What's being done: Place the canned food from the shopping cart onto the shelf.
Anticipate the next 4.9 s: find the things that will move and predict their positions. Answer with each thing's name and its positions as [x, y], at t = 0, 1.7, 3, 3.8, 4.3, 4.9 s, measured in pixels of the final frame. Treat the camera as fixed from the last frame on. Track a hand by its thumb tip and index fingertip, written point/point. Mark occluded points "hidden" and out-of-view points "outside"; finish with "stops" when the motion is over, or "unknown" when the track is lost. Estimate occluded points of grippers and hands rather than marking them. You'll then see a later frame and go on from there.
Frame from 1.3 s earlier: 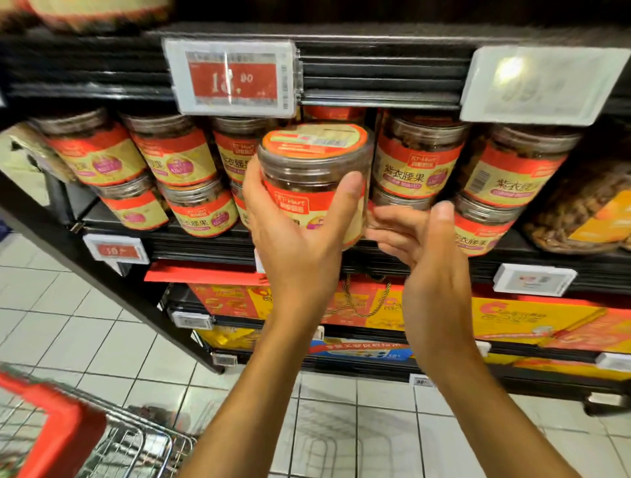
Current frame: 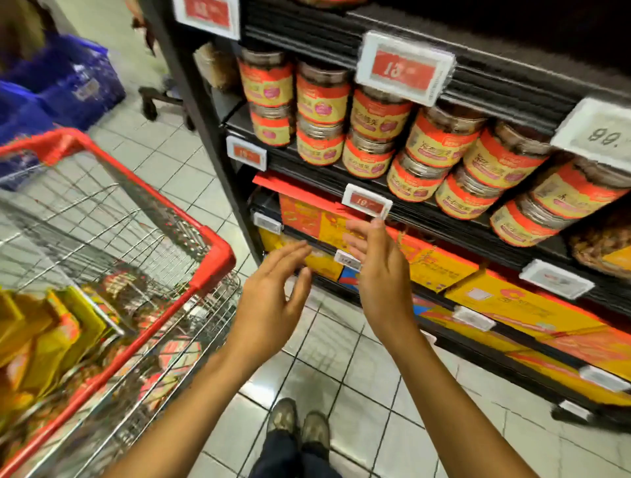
tall peanut jar with silver lid: hidden outside [21, 452] outside outside outside
tall peanut jar with silver lid: hidden outside [48, 405] outside [296, 145] outside
left hand: [295, 274]/[301, 252] outside [28, 436]/[1, 473] outside unknown
right hand: [361, 220]/[328, 222] [22, 406]/[26, 441] [75, 364]/[70, 398] outside [396, 118]/[302, 118] outside/[585, 46]

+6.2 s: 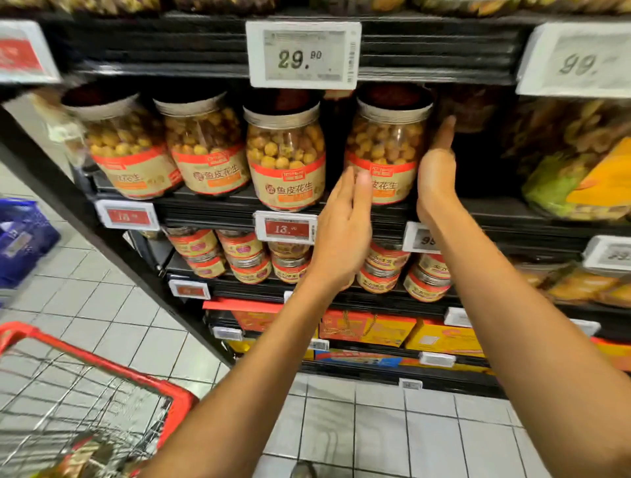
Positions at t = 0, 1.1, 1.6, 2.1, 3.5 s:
tall peanut jar with silver lid: [386, 146] [332, 147] [332, 147] [332, 147] [378, 145]
tall peanut jar with silver lid: [205, 143] [190, 141] [199, 139] [189, 140] [194, 146]
left hand: [362, 175]/[352, 163] [173, 197]/[165, 172] [184, 192]/[177, 161] [167, 194]/[159, 164] [343, 184]/[339, 149]
right hand: [444, 120]/[417, 127] [211, 185]/[220, 170] [243, 129]/[231, 148] [251, 138]/[237, 156] [454, 155]/[429, 152]

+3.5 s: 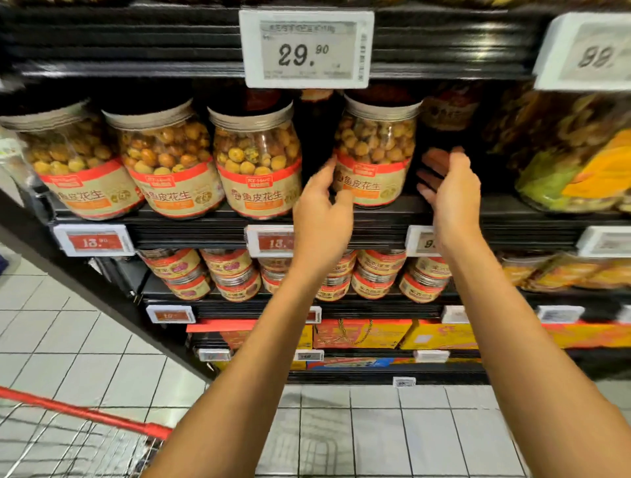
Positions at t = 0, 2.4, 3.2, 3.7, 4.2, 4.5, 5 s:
tall peanut jar with silver lid: [375, 148] hidden hidden hidden [342, 156] stops
tall peanut jar with silver lid: hidden outside outside outside outside [454, 284] [467, 156]
tall peanut jar with silver lid: hidden outside outside outside [395, 388] [579, 256] [595, 206]
left hand: [340, 191]/[331, 153] outside outside unknown
right hand: [450, 155]/[422, 152] outside outside unknown

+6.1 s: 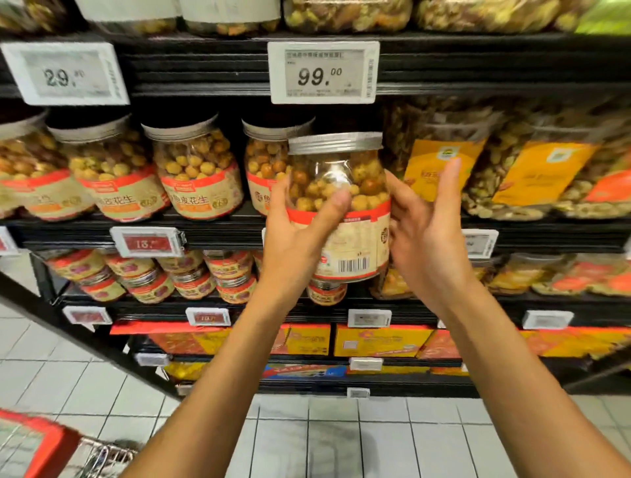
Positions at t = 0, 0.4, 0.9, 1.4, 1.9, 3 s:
tall peanut jar with silver lid: [338, 207] [275, 211] [285, 167] [276, 164] hidden hidden
left hand: [348, 198]/[317, 169] [281, 212]/[224, 187] [232, 193]/[248, 175] [234, 205]/[243, 188] outside outside
right hand: [442, 165]/[375, 170] [347, 231]/[322, 205] [343, 152]/[321, 158] [342, 171]/[322, 175] outside outside

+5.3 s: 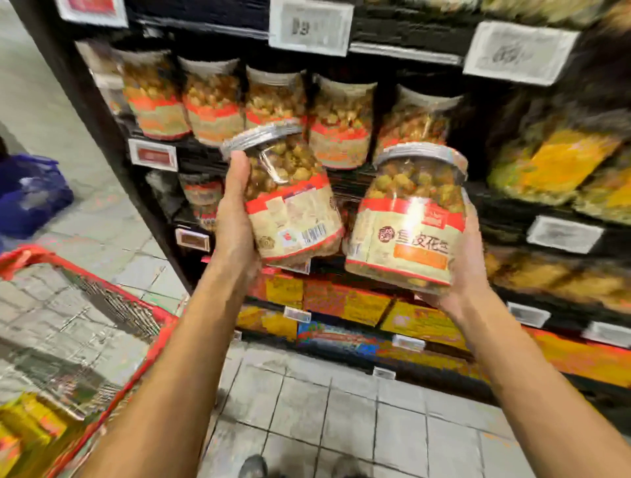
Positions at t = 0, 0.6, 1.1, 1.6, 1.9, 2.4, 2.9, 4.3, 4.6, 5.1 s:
tall peanut jar with silver lid: [286, 192] [333, 151] [345, 128] [342, 122] [336, 124] stops
tall peanut jar with silver lid: [409, 219] [424, 205] [437, 195] [435, 190] [422, 186] [411, 158] [411, 153] [407, 139] stops
left hand: [245, 159]/[291, 162] [325, 110]/[310, 111] [357, 131]/[311, 115] [361, 176]/[354, 150] [437, 144]/[419, 138] [440, 146]/[391, 118] [392, 178]/[383, 147] [230, 253]/[249, 247] outside outside
right hand: [457, 195]/[411, 197] [464, 177]/[422, 171] [479, 165]/[438, 164] [488, 162]/[439, 158] [480, 138]/[429, 145] [484, 166]/[453, 159] [468, 176]/[450, 159] [300, 218]/[280, 226] outside outside

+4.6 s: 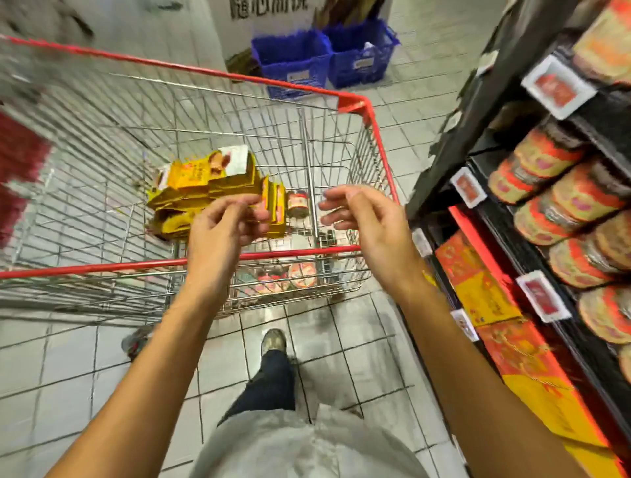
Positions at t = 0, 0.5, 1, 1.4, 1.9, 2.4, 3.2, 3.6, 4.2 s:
short cashew jar with red and yellow label: [269, 281] [269, 281] [268, 281] [267, 281] [197, 185] [321, 119] [613, 395] outside outside
short cashew jar with red and yellow label: [303, 275] [303, 275] [299, 276] [302, 272] [223, 159] [370, 138] outside outside outside
left hand: [243, 201]/[260, 202] [186, 189]/[186, 187] [259, 272]/[258, 284] [273, 265]/[263, 269] [183, 159]/[213, 176] [308, 66]/[343, 111] outside outside outside
right hand: [347, 191]/[323, 196] [274, 183]/[265, 192] [287, 273]/[298, 280] [291, 275]/[296, 280] [235, 158]/[234, 172] [421, 135]/[387, 129] outside outside outside

